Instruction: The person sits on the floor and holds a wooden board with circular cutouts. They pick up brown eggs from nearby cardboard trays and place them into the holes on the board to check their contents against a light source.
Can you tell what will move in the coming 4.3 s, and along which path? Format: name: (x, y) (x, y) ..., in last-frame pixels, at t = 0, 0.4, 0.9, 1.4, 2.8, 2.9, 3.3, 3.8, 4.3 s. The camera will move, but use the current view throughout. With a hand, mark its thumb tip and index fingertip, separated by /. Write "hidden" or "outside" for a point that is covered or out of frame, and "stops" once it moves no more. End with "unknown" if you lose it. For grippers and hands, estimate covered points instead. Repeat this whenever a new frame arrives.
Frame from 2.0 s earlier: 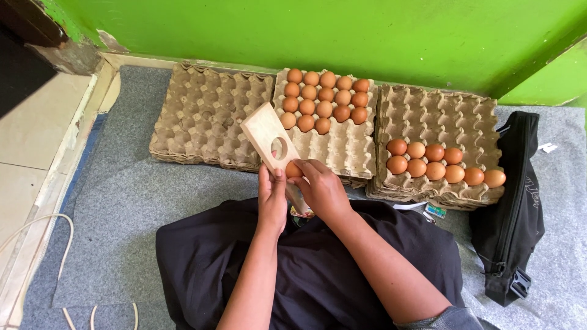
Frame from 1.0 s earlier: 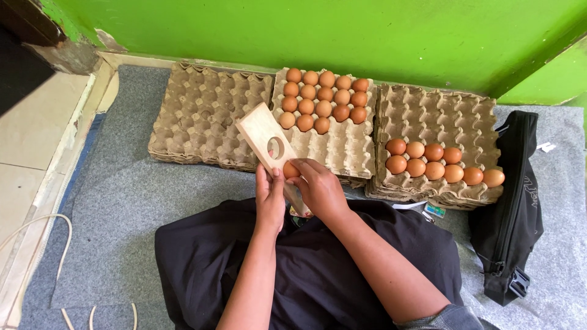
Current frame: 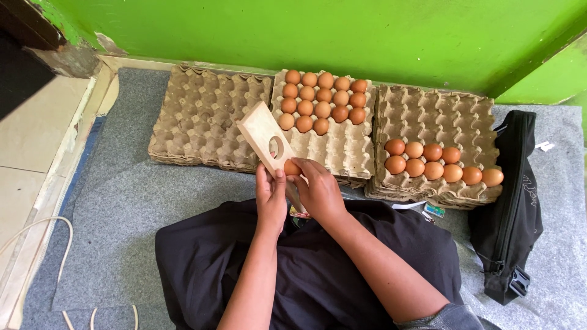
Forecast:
wooden board with three holes: (278, 159) (276, 162) (278, 167) (296, 172) (305, 170) (305, 170) (295, 161) (354, 173) (342, 166)
small brown egg: (293, 168) (289, 171) (311, 152) (388, 130) (489, 149) (487, 148) (445, 128) (277, 124) (263, 141)
left hand: (278, 169)/(267, 153) (271, 166)/(263, 155) (276, 168)/(263, 158) (306, 180)/(286, 159) (311, 175)/(298, 158) (311, 175)/(298, 158) (303, 166)/(287, 154) (338, 185)/(339, 171) (330, 174)/(323, 154)
right hand: (291, 176)/(294, 161) (289, 177)/(285, 165) (323, 149)/(316, 142) (401, 122)/(381, 117) (479, 150)/(492, 146) (478, 150)/(491, 145) (437, 138)/(452, 124) (277, 136)/(277, 130) (270, 147)/(272, 145)

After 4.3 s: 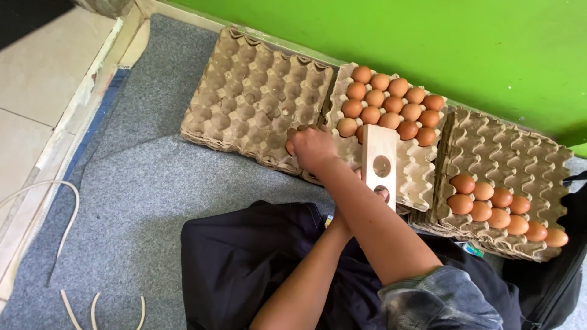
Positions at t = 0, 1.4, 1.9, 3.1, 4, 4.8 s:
wooden board with three holes: (380, 182) (318, 174) (304, 192) (354, 207) (340, 207) (344, 216)
small brown egg: (293, 147) (281, 161) stops
brown egg: hidden (385, 121) (408, 179) (398, 213) (375, 224) (358, 223)
left hand: (364, 187)/(358, 165) (307, 171)/(329, 161) (281, 186)/(316, 177) (341, 201)/(360, 191) (326, 192)/(323, 168) (340, 204)/(335, 185)
right hand: (297, 151)/(299, 148) (389, 122)/(389, 105) (416, 165)/(394, 157) (380, 208)/(389, 180) (361, 217)/(368, 203) (353, 218)/(360, 202)

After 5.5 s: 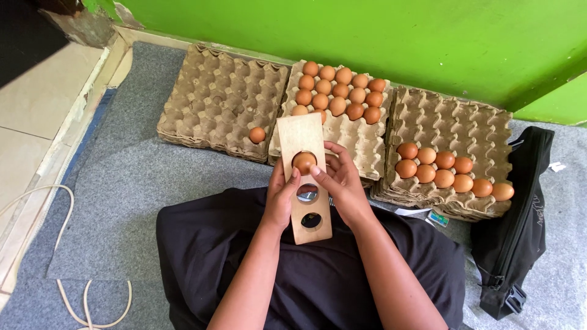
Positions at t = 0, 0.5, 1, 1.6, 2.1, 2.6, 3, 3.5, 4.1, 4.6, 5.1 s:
left hand: (295, 165)/(295, 149) (299, 169)/(297, 154) (286, 160)/(292, 148) (281, 162)/(293, 151) (286, 163)/(302, 153) stops
right hand: (314, 169)/(323, 143) (309, 170)/(314, 150) (305, 162)/(310, 151) (308, 166)/(319, 143) (308, 164)/(318, 146) (310, 166)/(319, 145) (309, 163)/(317, 147) (305, 163)/(314, 148) (302, 170)/(325, 136) (304, 169)/(304, 149) (304, 168)/(305, 151)

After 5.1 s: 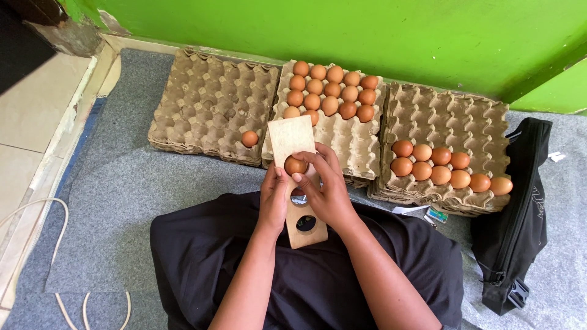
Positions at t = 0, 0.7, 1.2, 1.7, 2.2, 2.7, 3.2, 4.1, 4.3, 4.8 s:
wooden board with three holes: (297, 183) (302, 181) (310, 178) (284, 164) (270, 157) (269, 156) (269, 155) (270, 156) (266, 157) (297, 168)
brown egg: (296, 165) (320, 153) (350, 145) (313, 182) (292, 198) (292, 198) (292, 198) (292, 196) (291, 191) (330, 156)
left hand: (277, 163)/(289, 151) (281, 167)/(289, 156) (317, 194)/(315, 176) (262, 163)/(285, 169) (250, 164)/(285, 152) (248, 165)/(285, 150) (248, 165)/(284, 151) (249, 164)/(285, 152) (246, 164)/(277, 154) (278, 162)/(299, 157)
right hand: (295, 173)/(295, 155) (330, 159)/(331, 141) (372, 144)/(356, 132) (304, 201)/(306, 169) (292, 212)/(289, 192) (292, 212)/(288, 193) (291, 210)/(290, 193) (291, 209)/(288, 189) (290, 202)/(288, 178) (346, 152)/(332, 144)

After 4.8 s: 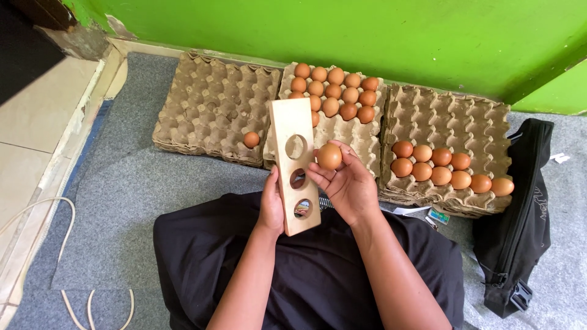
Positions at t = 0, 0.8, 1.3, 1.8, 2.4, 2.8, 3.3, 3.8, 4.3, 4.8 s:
wooden board with three holes: (296, 168) (290, 172) (293, 171) (298, 179) (301, 184) (298, 181) (302, 185) (303, 186) (301, 186) (312, 180)
brown egg: (329, 156) (333, 166) (333, 160) (306, 168) (301, 169) (298, 167) (302, 171) (303, 172) (302, 173) (316, 164)
left hand: (278, 162)/(299, 157) (310, 180)/(285, 156) (290, 166)/(280, 159) (278, 166)/(280, 151) (290, 167)/(297, 160) (285, 162)/(293, 159) (292, 164)/(300, 161) (288, 162)/(300, 158) (286, 163)/(296, 165) (300, 171)/(310, 158)
right hand: (345, 152)/(331, 144) (320, 163)/(326, 151) (322, 171)/(327, 144) (304, 180)/(306, 157) (301, 181)/(304, 159) (294, 179)/(309, 150) (296, 177)/(304, 162) (297, 179)/(307, 159) (299, 179)/(310, 155) (317, 161)/(326, 148)

